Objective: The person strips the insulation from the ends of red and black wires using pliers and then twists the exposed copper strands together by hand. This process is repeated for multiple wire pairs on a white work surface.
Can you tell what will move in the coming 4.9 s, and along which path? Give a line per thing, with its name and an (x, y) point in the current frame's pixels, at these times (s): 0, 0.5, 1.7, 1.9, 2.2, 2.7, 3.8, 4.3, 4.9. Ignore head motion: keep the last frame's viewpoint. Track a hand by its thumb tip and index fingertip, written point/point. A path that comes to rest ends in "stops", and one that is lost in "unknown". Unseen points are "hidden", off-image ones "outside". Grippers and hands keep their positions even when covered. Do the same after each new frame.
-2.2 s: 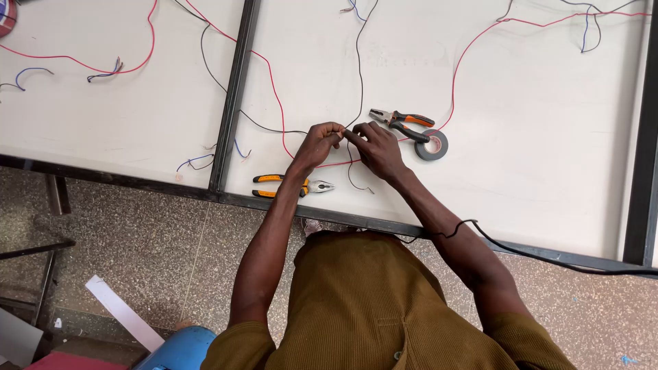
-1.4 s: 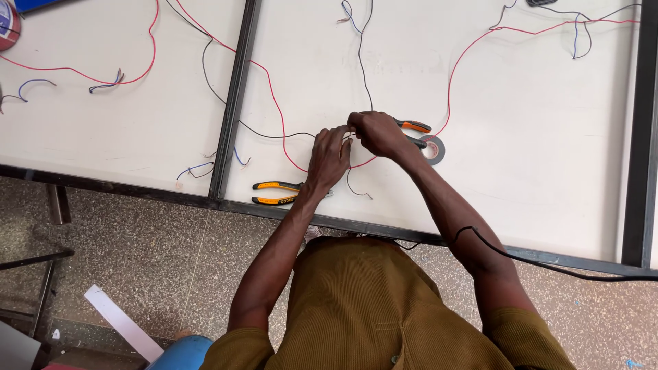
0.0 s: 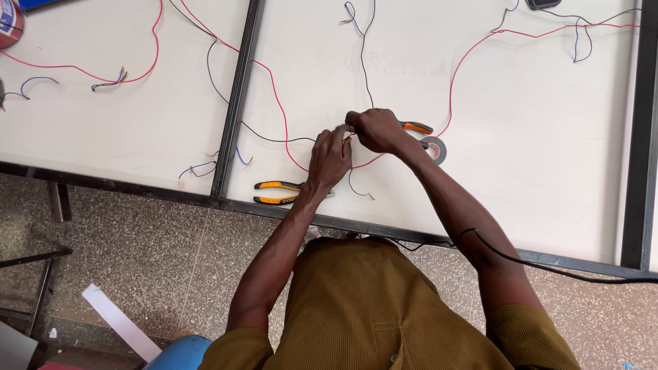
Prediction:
left hand: (347, 137)/(350, 131) (341, 141)/(347, 138) (345, 140)/(344, 136) (346, 142)/(342, 140) (348, 145)/(350, 147) (348, 144)/(348, 139) (347, 144)/(346, 144) (344, 142)/(349, 142) (352, 142)/(348, 135)
right hand: (358, 128)/(356, 128) (360, 143)/(356, 135) (352, 132)/(354, 125) (352, 136)/(350, 135) (356, 141)/(357, 140) (352, 134)/(357, 135) (349, 138)/(354, 137) (349, 139)/(351, 133) (380, 143)/(377, 128)

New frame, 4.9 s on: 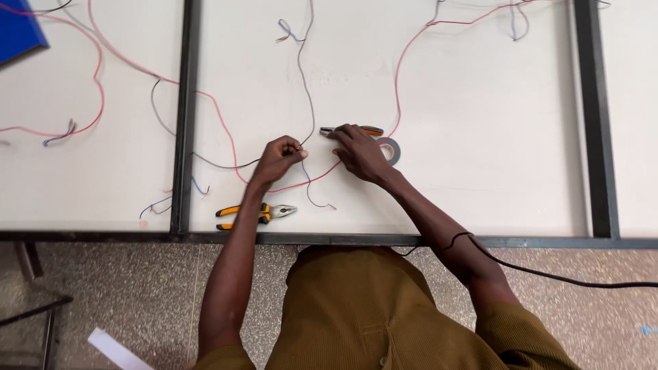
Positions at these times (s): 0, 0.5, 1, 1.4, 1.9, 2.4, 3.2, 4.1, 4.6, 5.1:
black and orange pliers: (350, 134) (344, 136) (418, 114) (381, 132) (394, 107) (376, 159) (383, 12) outside outside outside
long red wire: (314, 180) (314, 180) (370, 142) (360, 132) (262, 69) (307, 63) (333, 3) outside outside outside
left hand: (308, 155)/(304, 149) (302, 148)/(299, 157) (354, 154)/(357, 152) (353, 144)/(354, 146) (255, 90)/(266, 87) (303, 81)/(317, 71) outside/(308, 0) outside outside outside
right hand: (334, 152)/(330, 138) (345, 151)/(344, 127) (407, 117)/(402, 107) (370, 138)/(367, 126) (382, 106)/(384, 94) (368, 177)/(376, 145) outside outside outside outside

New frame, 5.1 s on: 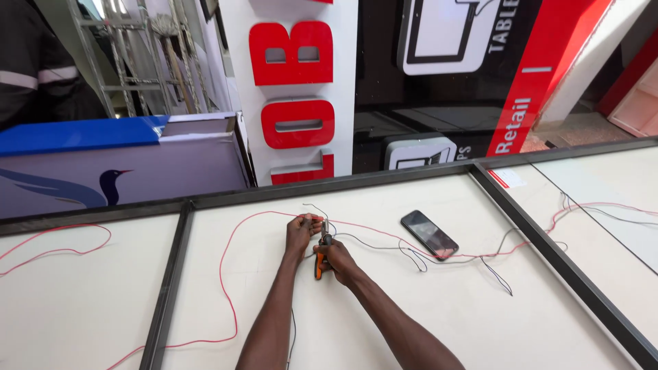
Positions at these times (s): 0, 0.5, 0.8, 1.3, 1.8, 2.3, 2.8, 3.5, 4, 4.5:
black and orange pliers: (324, 248) (321, 235) (324, 237) (328, 242) (341, 255) (334, 294) (334, 300) stops
long red wire: (321, 219) (318, 219) (319, 220) (322, 234) (328, 247) (313, 218) (312, 204) (327, 214) (324, 208) (327, 206)
left hand: (310, 211)/(318, 215) (311, 213)/(320, 217) (309, 215)/(320, 217) (303, 219)/(317, 221) (331, 250)/(331, 251) (314, 221)/(317, 220) (309, 202)/(308, 203) (324, 219)/(329, 217) (323, 215)/(322, 207) (327, 213)/(326, 211)
right hand: (314, 247)/(319, 243) (312, 236)/(318, 231) (317, 234)/(316, 232) (324, 245)/(318, 244) (334, 258)/(332, 253) (320, 280)/(324, 264) (312, 217)/(312, 218) (331, 214)/(328, 215) (330, 204)/(327, 202) (330, 203)/(327, 205)

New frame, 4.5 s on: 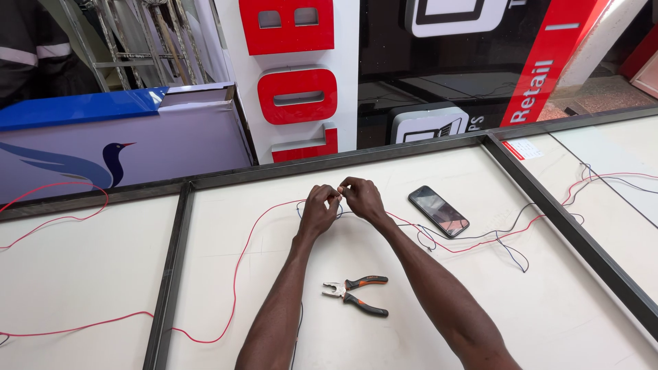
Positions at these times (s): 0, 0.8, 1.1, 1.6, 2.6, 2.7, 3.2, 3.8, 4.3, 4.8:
long red wire: (339, 192) (334, 204) (336, 210) (334, 218) (333, 218) (331, 218) (332, 222) (332, 219) (337, 213) (335, 221)
left hand: (339, 199)/(339, 197) (335, 205)/(340, 207) (335, 209)/(337, 209) (323, 223)/(334, 217) (329, 217)/(333, 217) (329, 215)/(331, 216) (328, 220)/(331, 221) stops
right hand: (342, 189)/(340, 190) (341, 205)/(339, 206) (349, 212)/(344, 208) (341, 217)/(339, 209) (335, 210)/(336, 198) (334, 219)/(330, 204) (334, 215)/(334, 224) (335, 215)/(338, 218) (338, 208)/(341, 204) (344, 222)/(339, 218)

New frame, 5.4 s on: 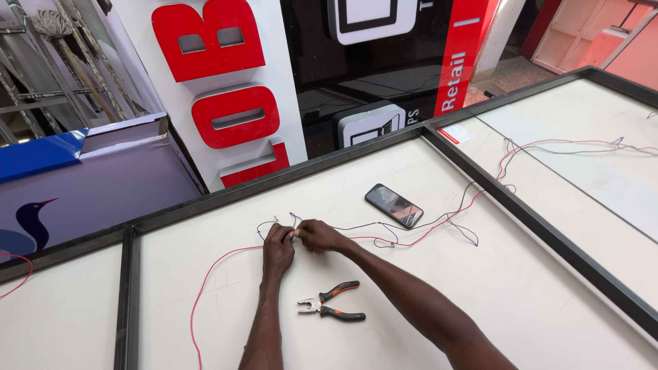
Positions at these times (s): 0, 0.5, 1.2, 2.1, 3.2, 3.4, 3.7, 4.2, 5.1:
black and orange pliers: (328, 304) (328, 304) (328, 304) (328, 304) (328, 304) (328, 304) (328, 304) (328, 304) (314, 301)
long red wire: (294, 233) (294, 235) (290, 232) (292, 235) (297, 235) (297, 236) (296, 236) (275, 261) (273, 233)
long black wire with blue leads: (294, 230) (296, 234) (290, 231) (293, 233) (293, 236) (295, 235) (297, 236) (269, 315) (269, 315)
left hand: (292, 231)/(296, 232) (288, 233)/(293, 233) (285, 231)/(292, 228) (288, 232)/(293, 233) (294, 234)/(298, 236) (293, 234)/(298, 235) (295, 237)/(289, 239) (268, 270)/(270, 277) (274, 233)/(259, 204)
right hand: (295, 234)/(296, 239) (296, 229)/(296, 232) (288, 232)/(295, 233) (295, 230)/(296, 234) (299, 232)/(301, 234) (296, 234)/(297, 242) (299, 232)/(302, 243) (313, 257)/(310, 244) (315, 310)/(314, 306)

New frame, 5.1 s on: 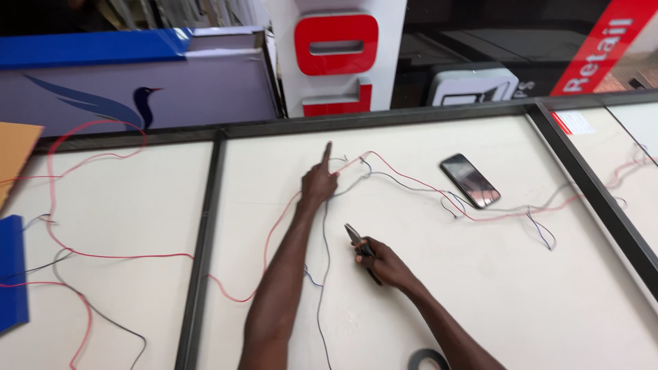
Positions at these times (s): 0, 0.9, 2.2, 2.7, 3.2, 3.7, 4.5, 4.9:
black and orange pliers: (362, 250) (359, 247) (352, 183) (336, 183) (337, 183) (349, 178) (366, 228) (366, 228)
long red wire: (334, 175) (339, 186) (333, 174) (322, 169) (318, 177) (332, 176) (343, 163) (338, 167)
long black wire with blue leads: (325, 231) (325, 231) (339, 184) (338, 177) (337, 188) (350, 186) (355, 180) (346, 177)
left hand: (336, 175)/(328, 143) (335, 192)/(339, 188) (331, 182)/(337, 189) (311, 161)/(320, 158) (306, 173)/(313, 168) (322, 178)/(319, 181) (341, 164)/(342, 165) (337, 172)/(341, 169)
right hand: (357, 257)/(356, 252) (356, 255)/(355, 246) (345, 191)/(343, 180) (332, 192)/(328, 187) (333, 197)/(331, 187) (343, 191)/(343, 180) (357, 184)/(355, 170) (345, 180)/(348, 180)

